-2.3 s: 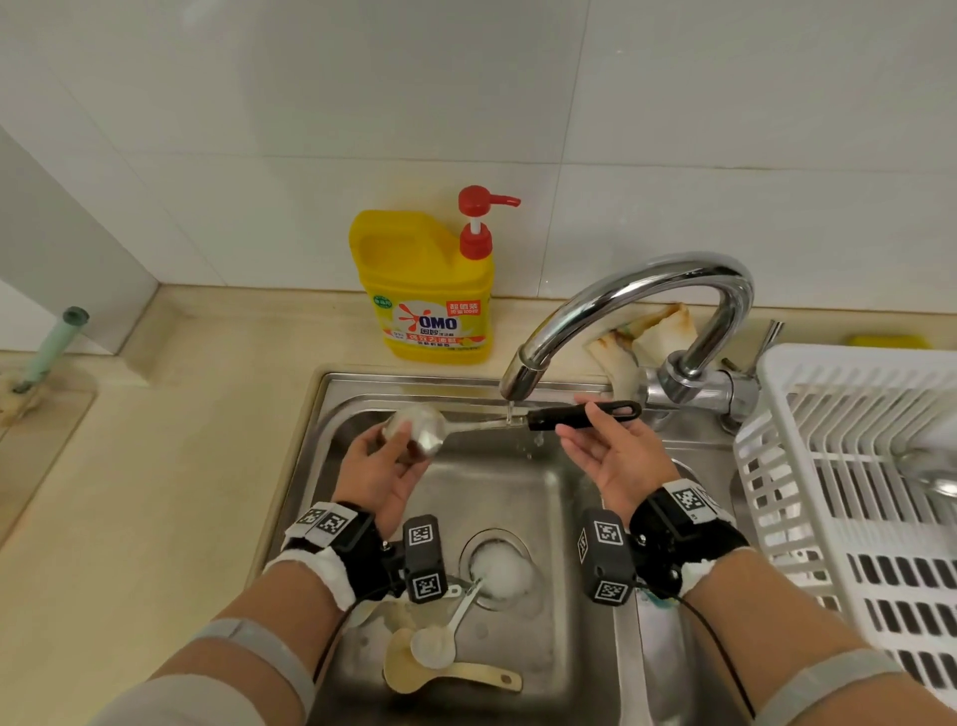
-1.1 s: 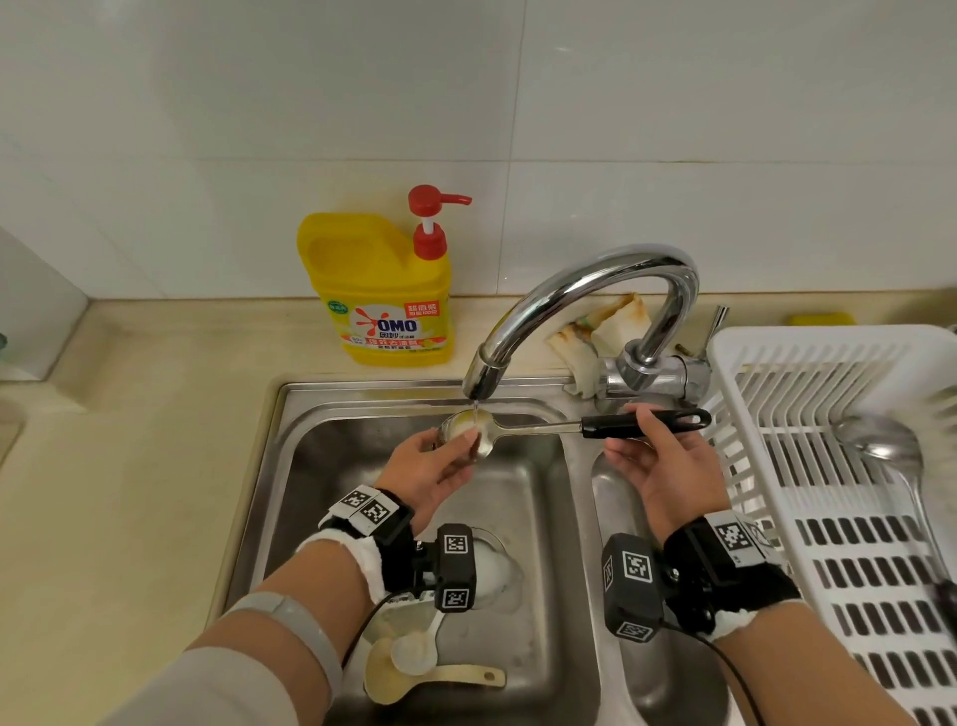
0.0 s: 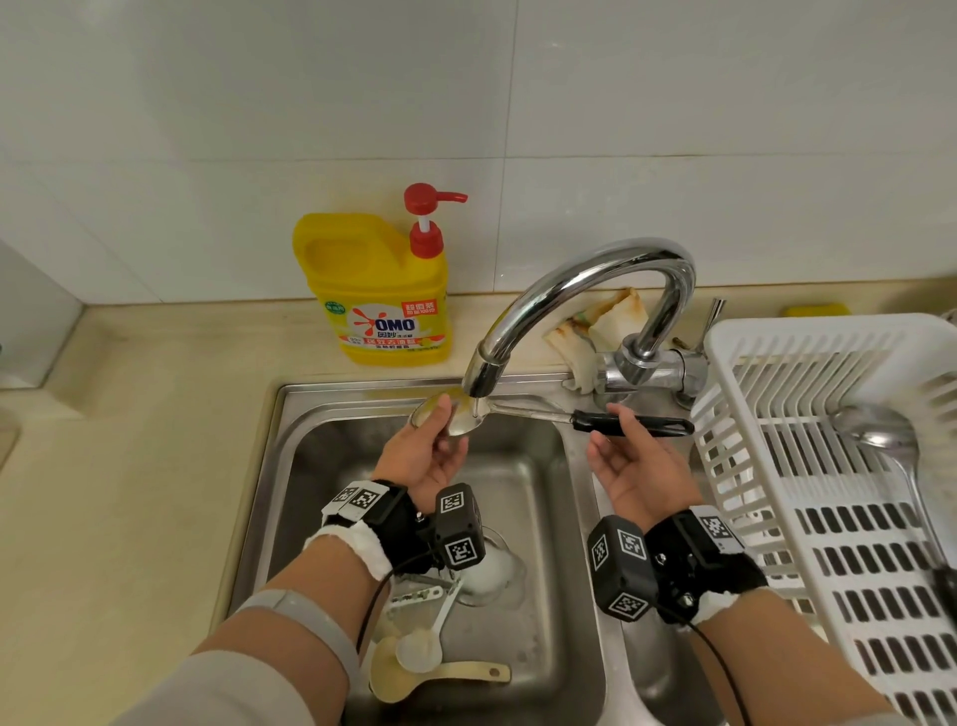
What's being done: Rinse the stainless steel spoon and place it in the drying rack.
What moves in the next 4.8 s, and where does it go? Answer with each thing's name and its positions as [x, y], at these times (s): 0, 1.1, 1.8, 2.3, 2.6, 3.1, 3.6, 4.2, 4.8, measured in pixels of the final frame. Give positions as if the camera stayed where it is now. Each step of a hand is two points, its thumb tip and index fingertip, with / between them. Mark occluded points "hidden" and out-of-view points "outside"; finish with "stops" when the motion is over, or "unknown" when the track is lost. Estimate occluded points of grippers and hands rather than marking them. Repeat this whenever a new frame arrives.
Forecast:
large stainless steel spoon with black handle: [547, 415] [547, 413] [560, 421] [553, 419] [543, 419] [462, 422] [409, 424] [380, 424] [493, 421]
left hand: [448, 400]/[455, 407] [452, 402]/[464, 409] [452, 408]/[455, 398] [458, 412]/[456, 414] [450, 423]/[448, 415] [398, 411]/[400, 415] [297, 400]/[320, 412] [276, 440]/[276, 438] [397, 426]/[402, 419]
right hand: [620, 411]/[605, 407] [621, 406]/[620, 404] [632, 414]/[627, 420] [623, 395]/[614, 396] [615, 396]/[611, 407] [547, 398]/[534, 414] [478, 406]/[476, 412] [479, 398]/[478, 388] [599, 385]/[596, 377]

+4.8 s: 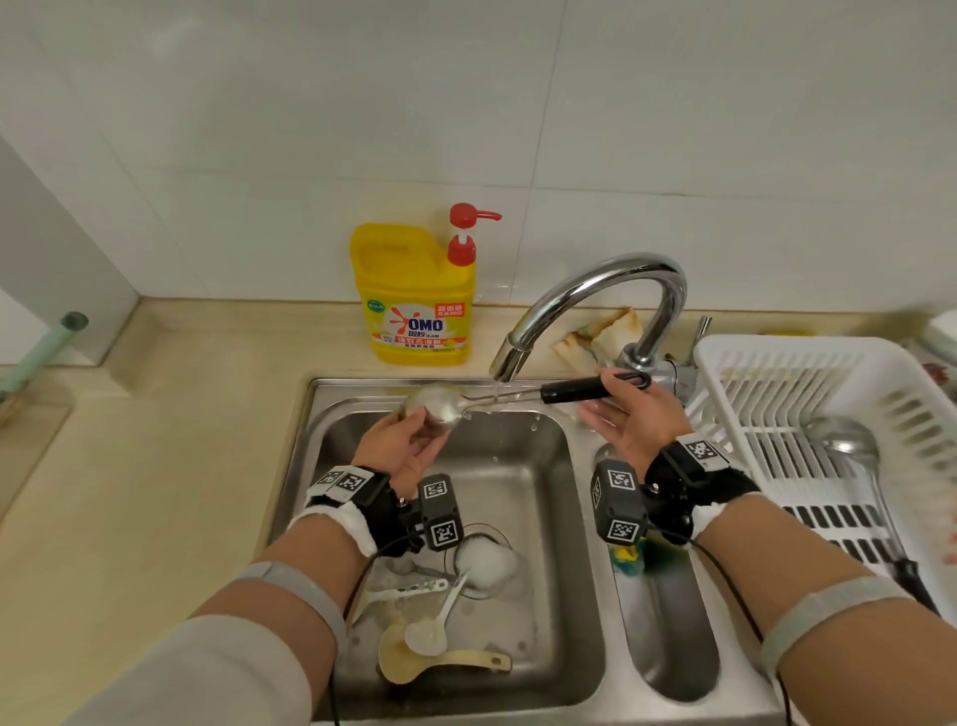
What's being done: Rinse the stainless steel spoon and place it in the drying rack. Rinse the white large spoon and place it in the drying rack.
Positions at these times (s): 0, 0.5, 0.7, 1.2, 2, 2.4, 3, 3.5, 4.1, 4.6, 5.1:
large stainless steel spoon with black handle: [520, 395] [493, 452] [464, 446] [687, 337] [818, 495] [808, 497] [812, 499] [837, 556] stops
white plastic spoon with patterned handle: [440, 618] [440, 618] [440, 618] [440, 618] [440, 618] [440, 618] [440, 618] [440, 618] [440, 618] [446, 635] [441, 516]
left hand: [423, 413]/[425, 410] [407, 416]/[393, 395] [394, 406]/[376, 378] [604, 296]/[613, 305] [814, 442]/[802, 448] [820, 435]/[813, 438] [806, 430]/[795, 428] [602, 477]/[597, 469] [400, 539]/[403, 528] [386, 538]/[386, 528] [413, 497]/[415, 485]
right hand: [604, 379]/[601, 374] [541, 486]/[543, 469] [482, 491]/[494, 490] [673, 379]/[696, 419] [852, 544]/[860, 524] [851, 532]/[866, 540] [846, 517]/[872, 535] [689, 462]/[677, 469] [471, 591]/[460, 578] [450, 599]/[448, 591] [472, 537]/[468, 539]

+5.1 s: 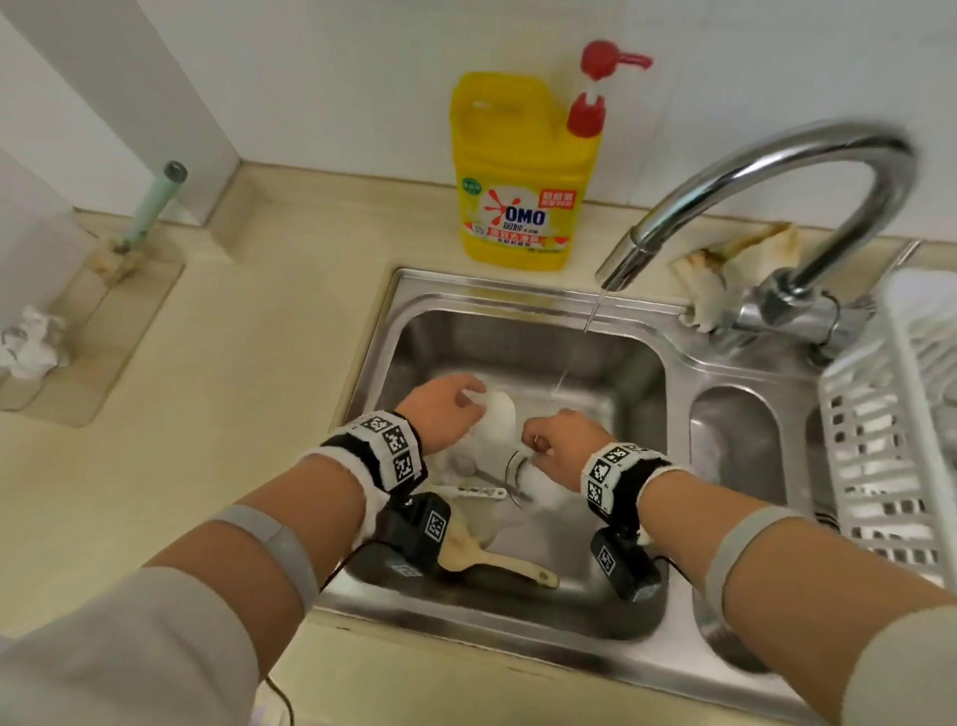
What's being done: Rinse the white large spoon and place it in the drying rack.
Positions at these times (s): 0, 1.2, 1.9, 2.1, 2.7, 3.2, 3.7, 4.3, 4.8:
white plastic spoon with patterned handle: [510, 430] [606, 346] [608, 360] [611, 358] [606, 350] [608, 349] [612, 345] stops
left hand: [484, 406]/[487, 394] [576, 368]/[558, 351] [560, 372]/[563, 360] [552, 369]/[566, 358] [568, 370]/[569, 352] [567, 376]/[565, 354] [584, 372]/[575, 354] [593, 369]/[573, 348] [580, 381]/[579, 358]
right hand: [538, 457]/[534, 458] [644, 336]/[641, 336] [650, 339]/[636, 341] [656, 337]/[639, 339] [649, 334]/[632, 336] [652, 336]/[636, 337] [658, 334]/[641, 332] [656, 332]/[643, 335] [653, 324]/[642, 330]

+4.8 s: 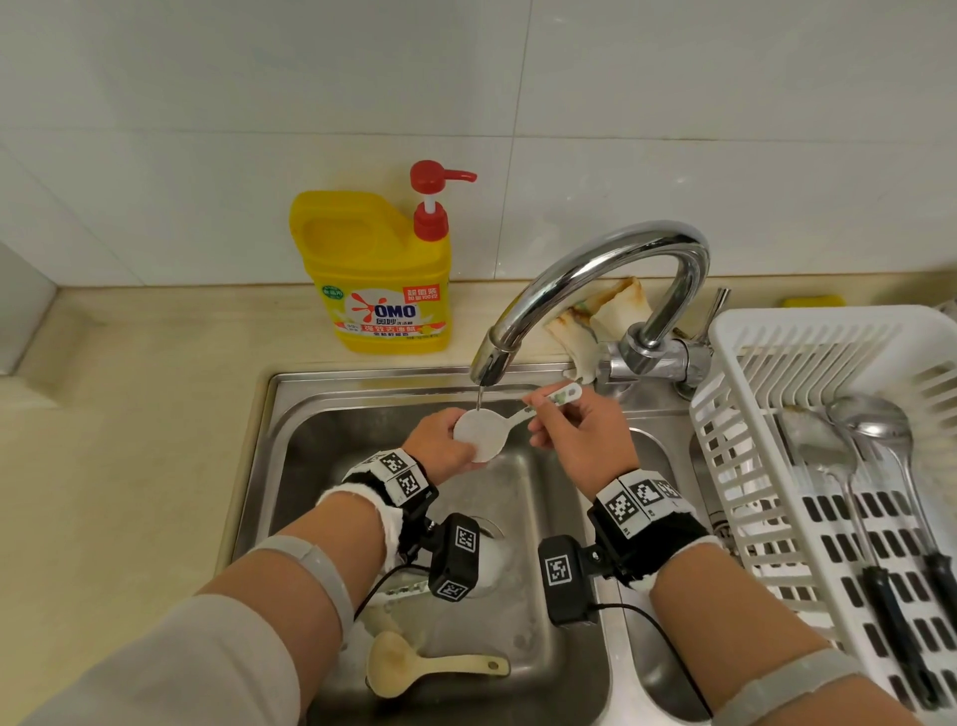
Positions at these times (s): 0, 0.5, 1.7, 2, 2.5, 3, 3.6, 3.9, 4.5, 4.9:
white plastic spoon with patterned handle: [513, 421] [507, 418] [503, 407] [454, 409] [387, 410] [390, 411] [402, 407] [428, 401] [434, 413] [472, 422]
left hand: [486, 458]/[482, 430] [485, 449]/[482, 426] [445, 395]/[457, 396] [395, 396]/[399, 393] [325, 395]/[329, 393] [328, 396]/[334, 393] [340, 396]/[351, 392] [365, 399]/[376, 393] [374, 412]/[389, 408] [418, 424]/[426, 418]
right hand: [539, 397]/[530, 404] [542, 405]/[532, 415] [547, 404]/[534, 402] [509, 410]/[507, 403] [456, 408]/[441, 402] [465, 412]/[441, 395] [461, 399]/[459, 396] [466, 390]/[462, 389] [473, 398]/[465, 390] [504, 400]/[488, 413]

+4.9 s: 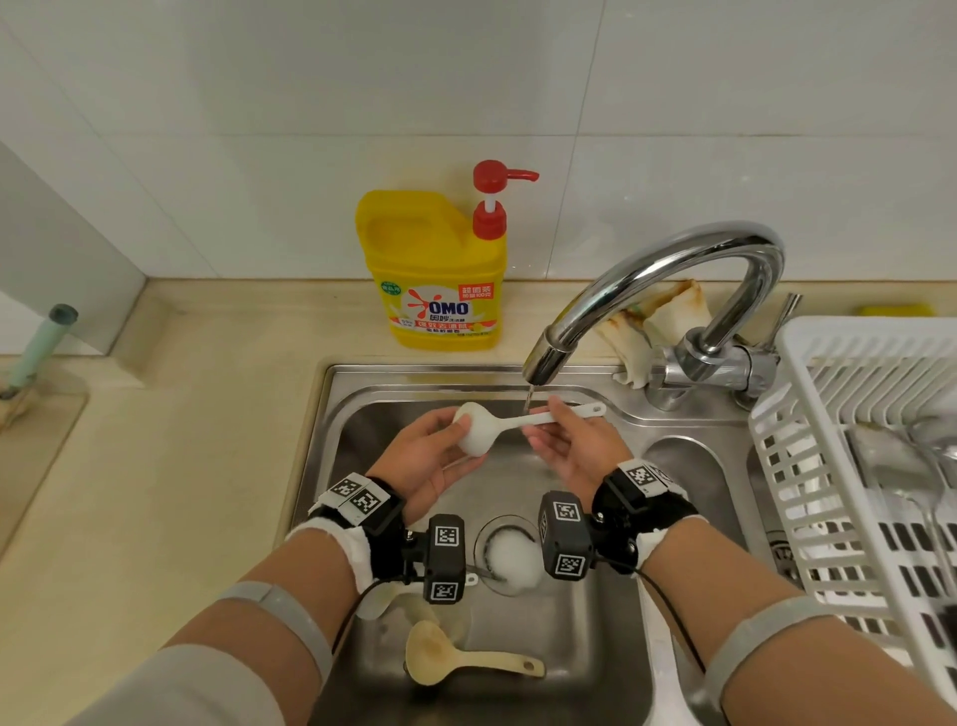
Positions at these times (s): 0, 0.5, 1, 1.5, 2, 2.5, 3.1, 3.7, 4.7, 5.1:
white plastic spoon with patterned handle: [519, 421] [534, 422] [548, 410] [549, 412] [460, 424] [474, 417] [537, 419] [555, 424] outside [920, 548]
left hand: [466, 420]/[473, 414] [496, 439]/[486, 410] [502, 423]/[502, 423] [494, 413]/[504, 416] [414, 430]/[423, 398] [448, 427]/[436, 405] [494, 442]/[497, 425] [502, 419]/[506, 417] [842, 448]/[817, 429] [739, 526]/[750, 530]
right hand: [552, 401]/[535, 413] [558, 414]/[548, 405] [559, 401]/[551, 396] [581, 386]/[564, 400] [524, 406]/[512, 415] [519, 394]/[517, 398] [580, 384]/[565, 387] [610, 426]/[599, 425] [938, 505]/outside [916, 579]/[927, 590]

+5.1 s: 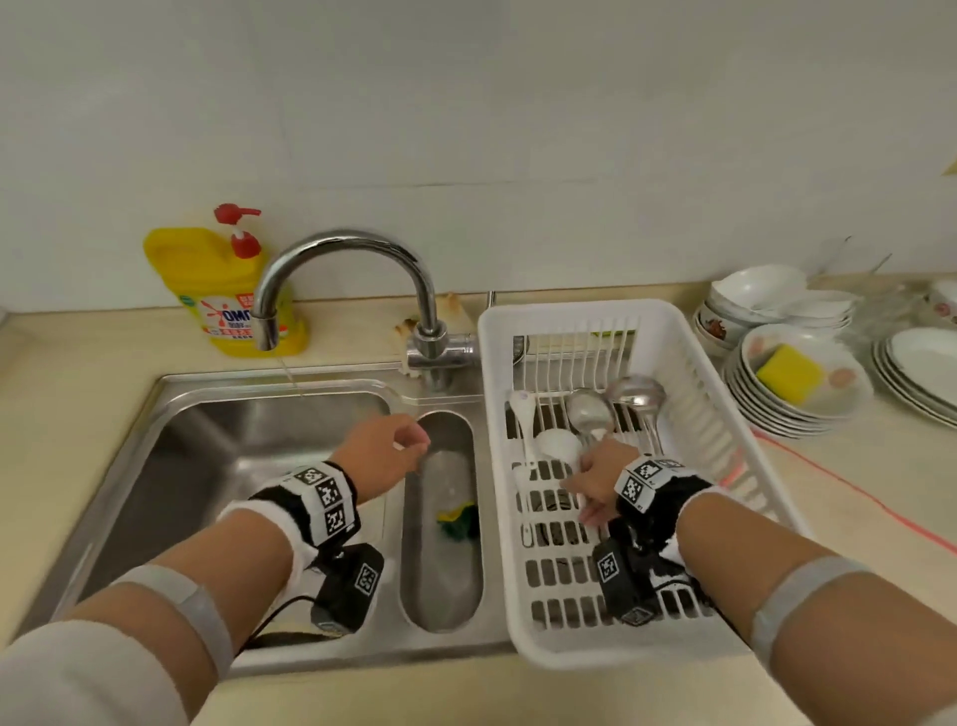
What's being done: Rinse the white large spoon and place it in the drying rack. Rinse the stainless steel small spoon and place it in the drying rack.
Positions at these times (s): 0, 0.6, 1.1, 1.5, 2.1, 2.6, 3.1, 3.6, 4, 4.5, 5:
small stainless steel spoon: [267, 542] [267, 542] [267, 542] [267, 542] [270, 549] [259, 472] [301, 410] [322, 380] stops
left hand: [421, 447]/[427, 448] [403, 448]/[408, 450] [256, 466]/[263, 466] [161, 493]/[170, 492] [170, 483]/[179, 482] [222, 469]/[228, 453] [280, 408]/[288, 404] [303, 389]/[303, 389] [298, 396]/[301, 386] [295, 402]/[310, 389] [288, 388]/[299, 387]
right hand: [565, 481]/[578, 491] [548, 502]/[572, 492] [339, 418]/[345, 433] [275, 544]/[277, 553] [284, 551]/[293, 540] [275, 486]/[276, 481] [320, 412]/[319, 408] [342, 366]/[338, 369] [343, 367]/[330, 374] [342, 374]/[331, 379] [335, 382]/[326, 380]

